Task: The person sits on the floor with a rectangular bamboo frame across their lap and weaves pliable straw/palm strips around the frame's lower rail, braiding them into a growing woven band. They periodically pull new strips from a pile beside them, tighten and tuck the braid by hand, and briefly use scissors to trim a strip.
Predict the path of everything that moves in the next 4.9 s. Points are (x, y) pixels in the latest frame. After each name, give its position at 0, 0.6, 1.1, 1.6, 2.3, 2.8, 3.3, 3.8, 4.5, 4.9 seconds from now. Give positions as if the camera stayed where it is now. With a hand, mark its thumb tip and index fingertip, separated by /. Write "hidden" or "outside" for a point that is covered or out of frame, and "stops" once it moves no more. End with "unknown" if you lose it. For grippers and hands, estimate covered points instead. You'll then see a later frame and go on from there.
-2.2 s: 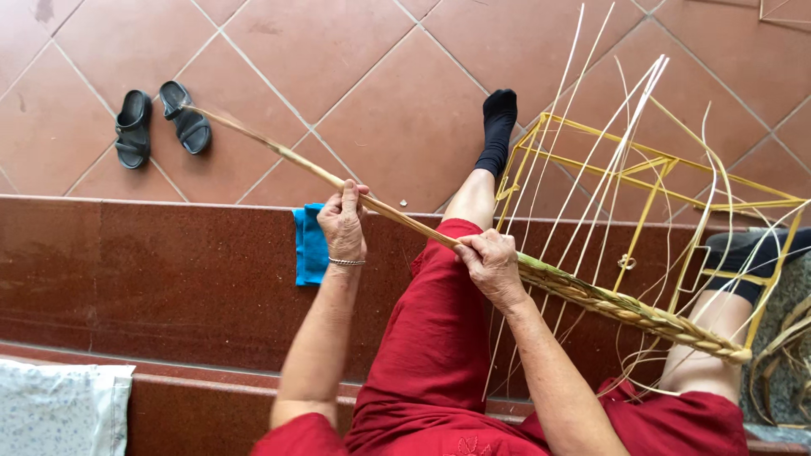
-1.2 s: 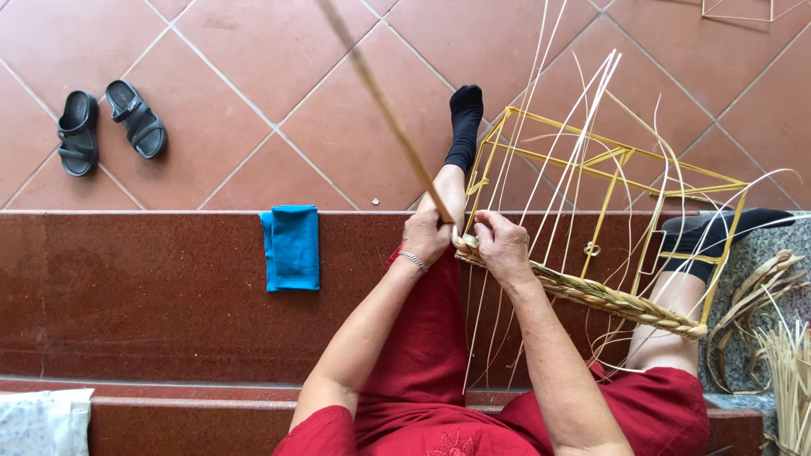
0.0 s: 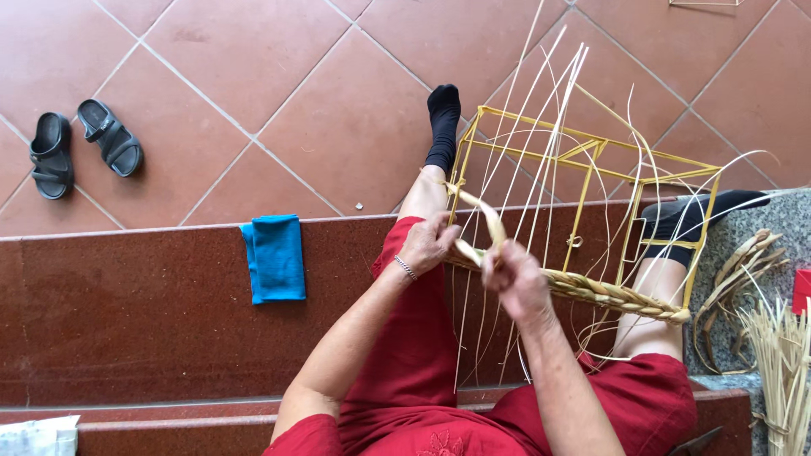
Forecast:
long tan straw strip: (492, 222) (529, 255) (608, 252) (619, 239) (580, 291) (584, 287) (587, 291) (589, 292) (478, 139) (471, 113)
short greenish straw strip: hidden (514, 266) (517, 265) (561, 256) (433, 149) (567, 234) (560, 253) (572, 260) (554, 255) (553, 257)
left hand: (455, 225)/(453, 213) (456, 224)/(452, 214) (462, 228)/(458, 227) (447, 250)/(458, 224) (447, 232)/(457, 223) (452, 238)/(461, 230) (451, 235)/(452, 232) (461, 231)/(467, 218) (458, 234)/(453, 223) (462, 229)/(454, 215)
right hand: (508, 241)/(495, 257) (544, 289)/(530, 292) (537, 283)/(551, 271) (532, 249)/(527, 246) (460, 239)/(464, 215) (468, 230)/(471, 222) (476, 247)/(498, 247) (493, 271)/(508, 262) (501, 211)/(501, 197) (481, 231)/(480, 223)

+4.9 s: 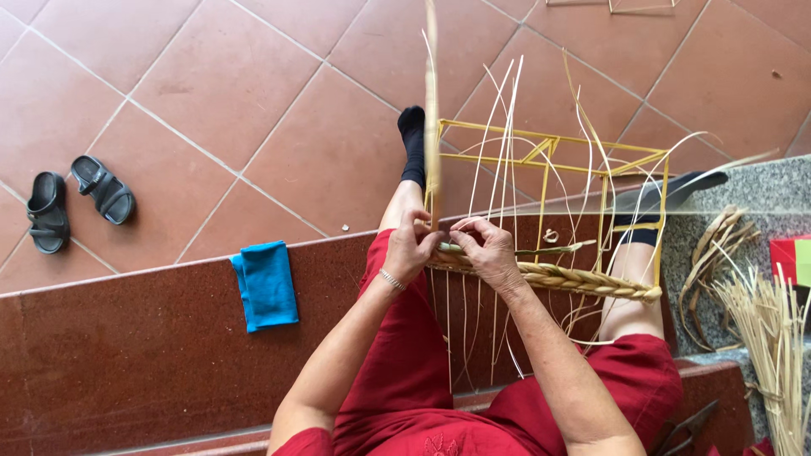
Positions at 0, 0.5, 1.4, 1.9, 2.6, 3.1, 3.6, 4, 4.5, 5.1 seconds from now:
long tan straw strip: (432, 127) (506, 165) (530, 209) (573, 281) (574, 289) (572, 282) (581, 284) (590, 285) (573, 305) (547, 295)
short greenish straw strip: (526, 251) (541, 240) (451, 264) (504, 271) (496, 268) (515, 247) (442, 177) (540, 234) (526, 253) (490, 258)
left hand: (438, 235)/(429, 222) (445, 244)/(444, 238) (445, 235)/(439, 232) (441, 219)/(429, 202) (427, 234)/(417, 207) (455, 259)/(462, 247) (451, 240)/(447, 230) (459, 248)/(466, 236) (461, 240)/(458, 236) (442, 222)/(440, 212)
right hand: (452, 232)/(451, 226) (462, 228)/(472, 222) (460, 261)/(479, 265) (567, 281)/(583, 289) (592, 293)/(606, 294) (563, 254)/(562, 249) (468, 235)/(473, 214) (475, 234)/(472, 231) (479, 256)/(495, 258) (523, 271)/(547, 280)

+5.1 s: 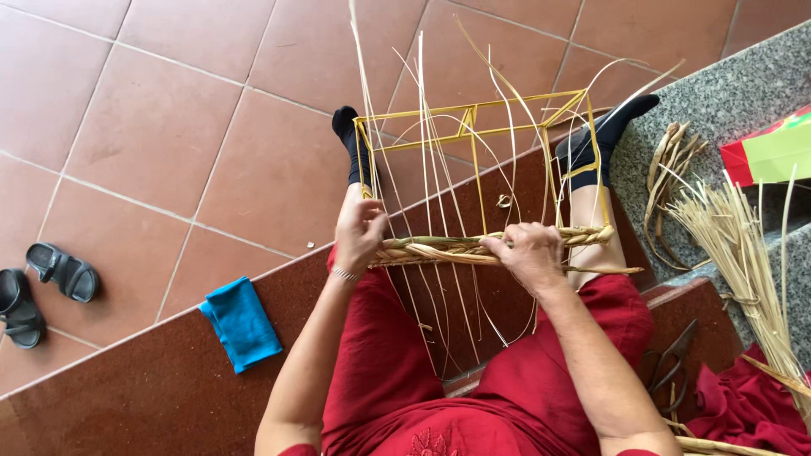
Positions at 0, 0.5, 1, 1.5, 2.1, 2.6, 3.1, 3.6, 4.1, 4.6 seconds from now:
long tan straw strip: (507, 262) (536, 262) (437, 168) (406, 128) (501, 155) (514, 208) (525, 246) (549, 245) (541, 250) (546, 257)
short greenish straw strip: (444, 241) (447, 240) hidden hidden hidden hidden hidden (472, 215) (482, 191) (472, 207)
left hand: (387, 219)/(384, 209) (423, 231)/(429, 225) (421, 230)/(418, 224) (418, 225)/(413, 215) (427, 239)/(423, 237) (427, 218)/(419, 216) (431, 226)/(432, 221) (440, 237)/(440, 233) (442, 226)/(440, 215) (445, 224)/(441, 222)
right hand: (478, 245)/(504, 247) (469, 253)/(478, 243) (457, 209)/(455, 205) (432, 223)/(427, 218) (441, 229)/(459, 219) (452, 245)/(473, 251) (518, 239)/(526, 232) (463, 226)/(453, 211) (452, 224)/(442, 217) (462, 231)/(483, 232)

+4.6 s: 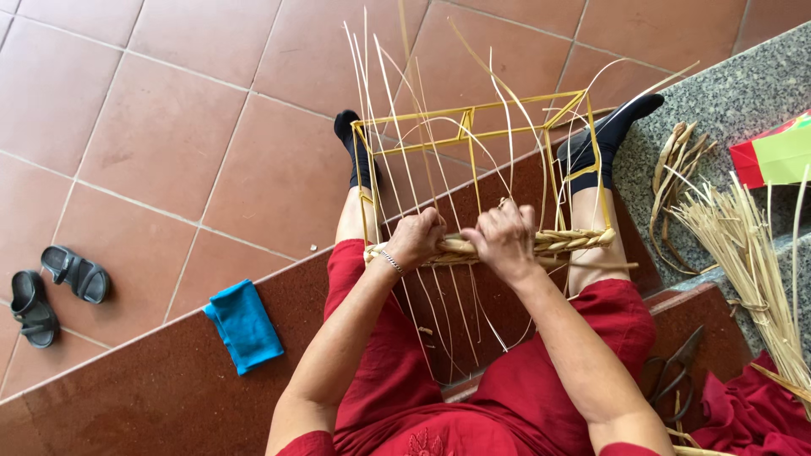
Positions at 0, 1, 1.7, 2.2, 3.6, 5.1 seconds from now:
yellow rectangular frame with woven band: (479, 181) (480, 181) (457, 174) (501, 186) (501, 186) (484, 179)
long tan straw strip: (545, 261) (512, 260) (530, 263) (530, 263) (530, 263) (552, 271)
short greenish straw strip: (470, 210) (451, 241) (480, 230) (480, 230) hidden hidden
long straw strip with bent tip: hidden hidden hidden hidden (718, 366) (607, 249)
bundle of thick dried straw strips: hidden hidden outside outside outside (758, 379)
left hand: (444, 228)/(440, 226) (397, 258)/(397, 244) (361, 243)/(358, 241) (431, 264)/(437, 260) (490, 325)/(497, 312) (437, 249)/(434, 244)
right hand: (461, 235)/(482, 235) (494, 238)/(518, 246) (719, 342)/(723, 345) outside outside (451, 239)/(468, 237)

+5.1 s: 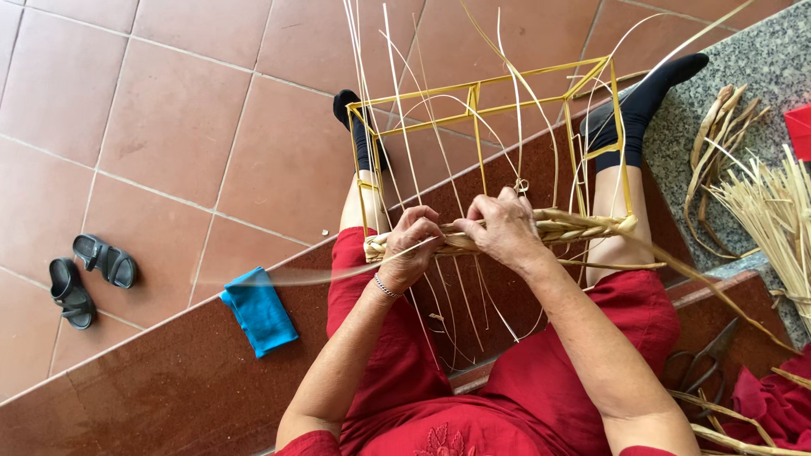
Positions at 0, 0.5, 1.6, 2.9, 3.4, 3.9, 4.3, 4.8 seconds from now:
long tan straw strip: (564, 263) (564, 268) (480, 119) (577, 251) (585, 246) (588, 258) (611, 234) (597, 274)
long straw strip with bent tip: (627, 238) (590, 175) (611, 183) (626, 185) (657, 182) (684, 236) (542, 97) (520, 69)
left hand: (441, 239)/(438, 233) (444, 220)/(438, 215) (452, 217)/(448, 207) (470, 211)/(463, 209) (479, 224)/(481, 212) (489, 237)/(483, 236) (478, 217)/(466, 208) (482, 195)/(466, 192)
right hand: (456, 227)/(475, 225) (457, 234)/(476, 230) (464, 202)/(460, 186) (497, 235)/(506, 241) (531, 257)/(541, 245) (562, 265)/(570, 257) (537, 224)/(533, 213) (493, 199)/(492, 184)

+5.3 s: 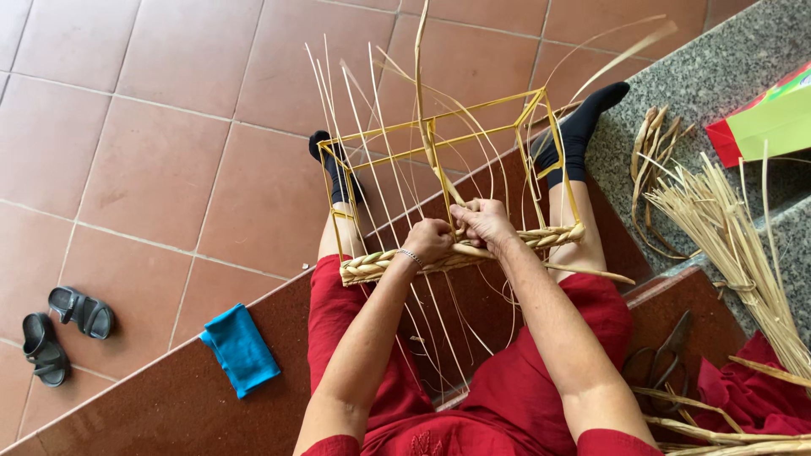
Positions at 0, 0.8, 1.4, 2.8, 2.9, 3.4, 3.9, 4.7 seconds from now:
yellow rectangular frame with woven band: (447, 187) (448, 189) (447, 194) (456, 205) stops
long tan straw strip: (549, 266) (527, 290) (527, 290) (563, 279) (560, 290) (567, 264) (480, 217) (569, 244)
long straw strip with bent tip: (423, 120) (440, 158) (453, 171) (655, 273) (659, 268) (661, 249) (649, 299) (599, 223)
left hand: (452, 232)/(454, 228) (345, 233)/(355, 241) (341, 245)/(349, 251) (430, 264)/(435, 251) (428, 264)/(435, 250) (477, 275)/(477, 259) (463, 262)/(459, 249) (471, 267)/(468, 263)
right hand: (450, 206)/(456, 213) (479, 221)/(477, 238) (512, 241)/(503, 245) (662, 267)/(645, 273) (659, 271)/(646, 284) (640, 250)/(623, 246) (494, 242)/(499, 240) (485, 259)/(499, 257)

